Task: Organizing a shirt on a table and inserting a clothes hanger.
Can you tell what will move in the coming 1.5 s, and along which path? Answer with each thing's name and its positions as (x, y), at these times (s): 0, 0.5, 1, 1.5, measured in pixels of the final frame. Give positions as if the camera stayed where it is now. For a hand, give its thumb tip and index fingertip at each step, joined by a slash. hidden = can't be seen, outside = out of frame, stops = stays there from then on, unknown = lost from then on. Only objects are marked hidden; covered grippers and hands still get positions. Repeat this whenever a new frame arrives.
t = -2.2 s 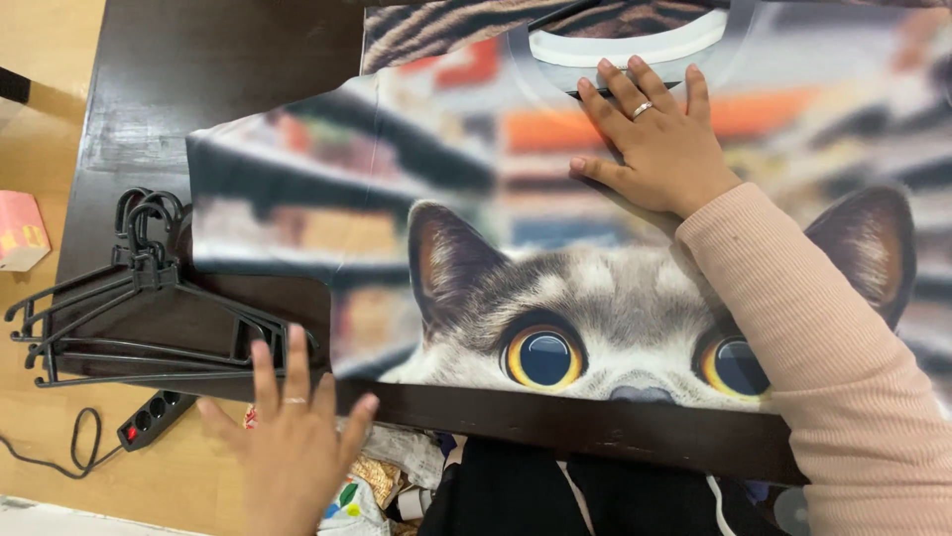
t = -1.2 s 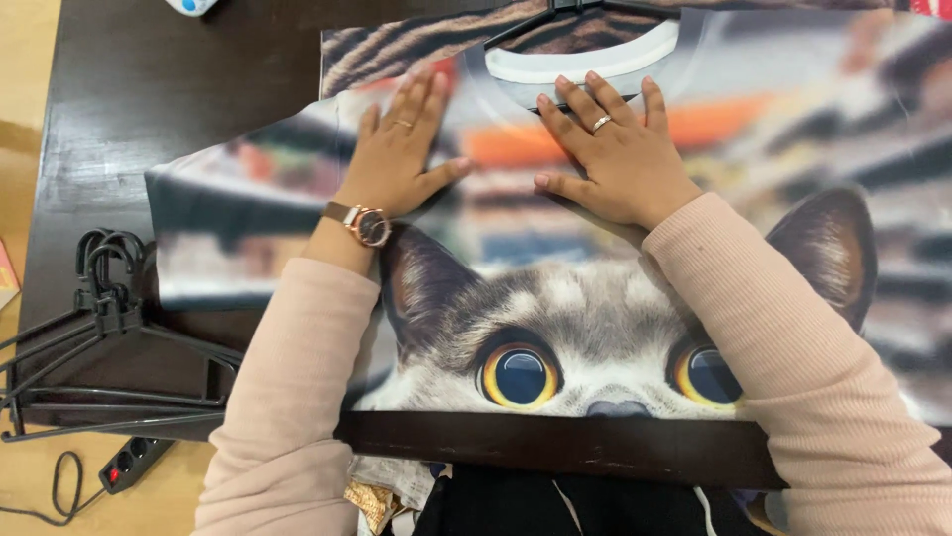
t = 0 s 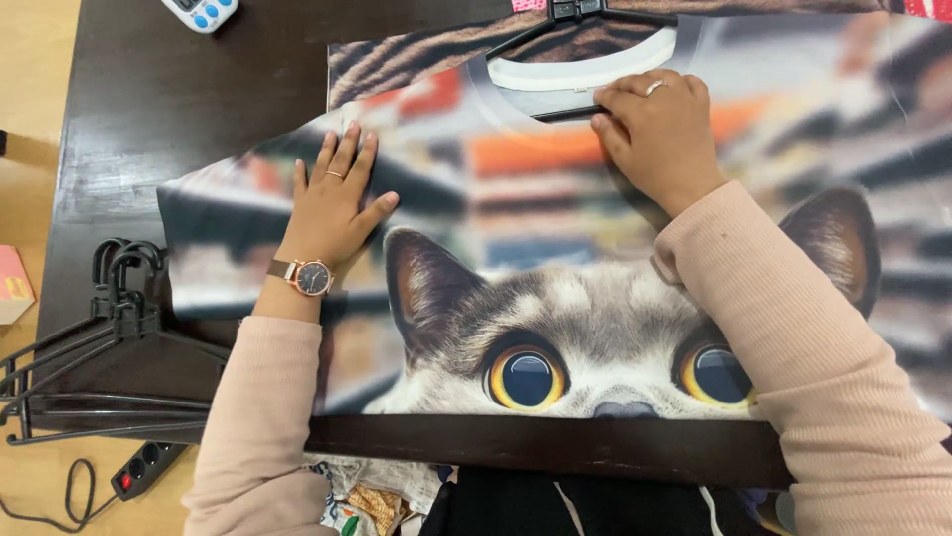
left hand: (393, 197)/(374, 136) (395, 196)/(373, 135) (396, 196)/(372, 134) (356, 131)/(353, 94)
right hand: (595, 120)/(597, 97) (588, 111)/(608, 113) (569, 123)/(582, 124) (707, 46)/(731, 17)

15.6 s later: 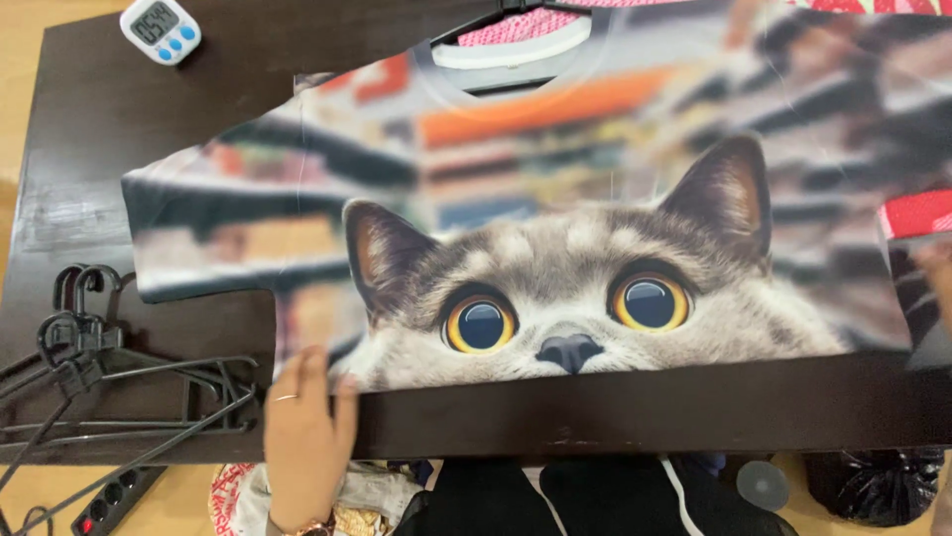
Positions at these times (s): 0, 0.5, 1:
left hand: (346, 382)/(322, 349) (291, 383)/(279, 365) (325, 355)/(281, 323)

